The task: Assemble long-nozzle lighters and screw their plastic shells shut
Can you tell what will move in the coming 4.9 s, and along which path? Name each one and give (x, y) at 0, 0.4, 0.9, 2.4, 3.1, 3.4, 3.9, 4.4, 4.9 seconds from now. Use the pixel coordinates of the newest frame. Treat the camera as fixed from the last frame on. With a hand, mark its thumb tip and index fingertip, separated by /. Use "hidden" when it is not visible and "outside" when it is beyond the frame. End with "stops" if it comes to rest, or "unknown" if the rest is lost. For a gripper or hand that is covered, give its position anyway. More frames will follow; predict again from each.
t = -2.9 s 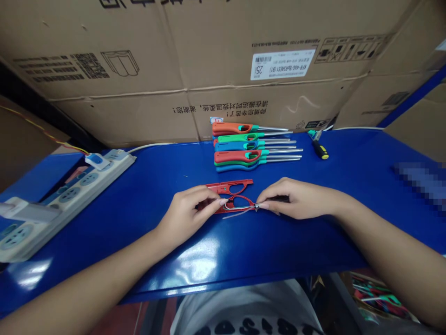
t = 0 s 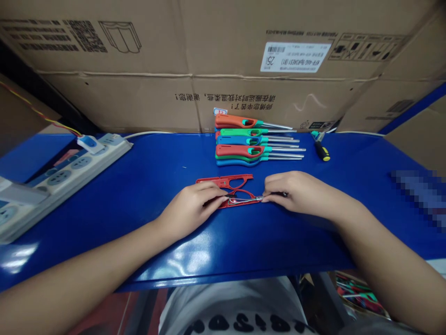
left hand: (226, 200)/(229, 198) (227, 201)/(230, 198) (226, 201)/(229, 198) (225, 204)/(228, 200) (226, 210)/(235, 194) (231, 213)/(237, 198) (231, 213)/(238, 201) (230, 214)/(242, 208) (230, 215)/(243, 210)
right hand: (263, 198)/(272, 204) (262, 199)/(269, 202) (254, 205)/(253, 198) (251, 206)/(249, 207) (248, 202)/(254, 206) (248, 202)/(246, 202) (248, 203)/(242, 201) (254, 208)/(254, 207) (254, 209)/(251, 209)

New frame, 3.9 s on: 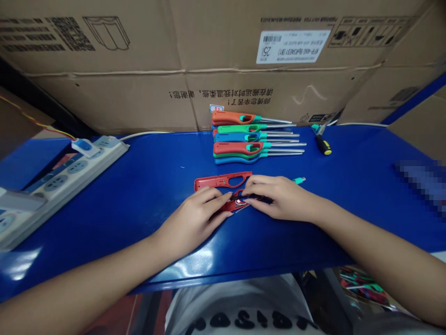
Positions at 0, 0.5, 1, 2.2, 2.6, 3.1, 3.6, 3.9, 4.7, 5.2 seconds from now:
left hand: (231, 212)/(237, 200) (230, 214)/(242, 206) (230, 214)/(243, 209) (229, 219)/(243, 209) (227, 216)/(244, 206) (225, 211)/(240, 205) (223, 210)/(238, 205) stops
right hand: (248, 202)/(242, 200) (254, 207)/(254, 205) (254, 208)/(251, 207) (257, 208)/(251, 208) (256, 210)/(250, 207) (327, 124)/(320, 121) (322, 127)/(313, 123) (312, 128)/(312, 124) (310, 131)/(313, 126) (312, 132)/(316, 129)

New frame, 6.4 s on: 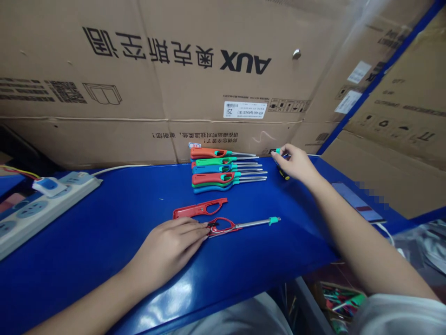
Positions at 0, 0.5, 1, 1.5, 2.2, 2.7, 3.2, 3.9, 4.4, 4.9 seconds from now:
open red lighter body with metal nozzle: (219, 228) (217, 229) (218, 230) (218, 230) (216, 228) (210, 229) (208, 231) stops
green plastic trigger: (278, 151) (234, 195) (240, 201) (239, 200) (232, 202) (216, 221) (213, 224) (212, 225) stops
left hand: (205, 237)/(213, 231) (206, 236)/(212, 224) (205, 234)/(212, 223) (204, 234)/(213, 222) (205, 238)/(212, 222) (205, 238)/(208, 227) (206, 239)/(208, 226) (206, 238)/(209, 225) (205, 239)/(210, 221) (210, 232)/(210, 227)
right hand: (273, 154)/(279, 158) (233, 196)/(229, 195) (236, 192)/(238, 193) (239, 195)/(246, 200) (238, 206)/(241, 206) (227, 219)/(226, 223) (224, 224)/(221, 228) (225, 224)/(222, 230) (221, 228)/(220, 230) (219, 232)/(209, 220)

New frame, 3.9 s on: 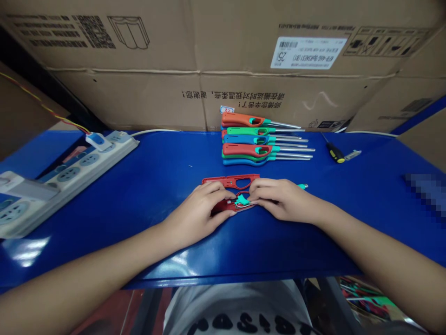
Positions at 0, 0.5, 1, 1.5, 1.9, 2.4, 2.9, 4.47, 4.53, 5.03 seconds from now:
open red lighter body with metal nozzle: (236, 206) (236, 206) (236, 204) (233, 204) (234, 203) (234, 202) (240, 206) (249, 204) stops
left hand: (234, 211)/(238, 199) (233, 212)/(240, 195) (239, 206)/(239, 201) (238, 207)/(237, 208) (240, 209)/(238, 206) (234, 205)/(239, 205) (233, 202)/(241, 203) (230, 211)/(239, 200) (230, 211)/(238, 202) (231, 212)/(239, 204)
right hand: (255, 201)/(251, 206) (252, 205)/(249, 206) (248, 209)/(238, 194) (249, 210)/(236, 199) (249, 207)/(236, 198) (250, 206)/(237, 195) (263, 208)/(262, 206) (343, 135)/(346, 118) (352, 139)/(356, 121) (346, 153)/(354, 151)

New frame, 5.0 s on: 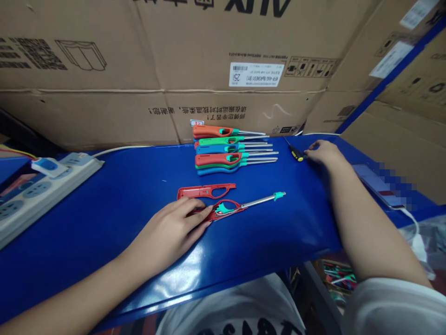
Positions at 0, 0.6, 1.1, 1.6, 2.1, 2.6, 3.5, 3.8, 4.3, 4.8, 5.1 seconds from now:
small clear gas tank: (309, 154) (260, 148) (204, 211) (211, 217) (215, 218) (215, 220) (199, 199) (198, 196) (205, 207) (200, 207) (200, 206)
left hand: (208, 222)/(216, 212) (211, 220)/(216, 198) (213, 216)/(218, 209) (215, 223)/(223, 225) (215, 226)/(223, 218) (216, 227)/(223, 221) (207, 205)/(205, 207) (209, 201)/(205, 205) (211, 212)/(208, 208) (209, 209)/(208, 207) (209, 209)/(208, 206)
right hand: (305, 153)/(310, 151) (262, 143)/(259, 143) (212, 211)/(207, 206) (220, 220)/(208, 211) (219, 228)/(208, 212) (220, 227)/(215, 220) (223, 218)/(230, 215) (225, 216)/(222, 216) (221, 194)/(226, 195) (219, 198)/(220, 199) (218, 200)/(222, 201)

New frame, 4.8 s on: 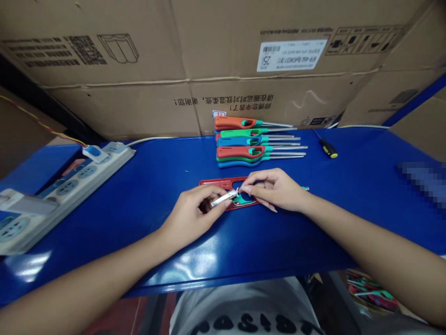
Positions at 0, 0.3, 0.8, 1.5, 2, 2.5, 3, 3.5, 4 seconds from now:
left hand: (230, 202)/(229, 199) (230, 201)/(229, 198) (230, 203)/(231, 199) (230, 205)/(235, 199) (230, 205)/(235, 199) (233, 207)/(239, 202) (232, 204)/(236, 199) (234, 205)/(238, 202) (232, 203)/(235, 197)
right hand: (241, 191)/(241, 192) (240, 193)/(243, 194) (241, 190)/(244, 194) (239, 192)/(244, 195) (239, 193)/(245, 196) (239, 195)/(244, 200) (236, 193)/(244, 194) (235, 196)/(243, 198) (239, 188)/(248, 198)

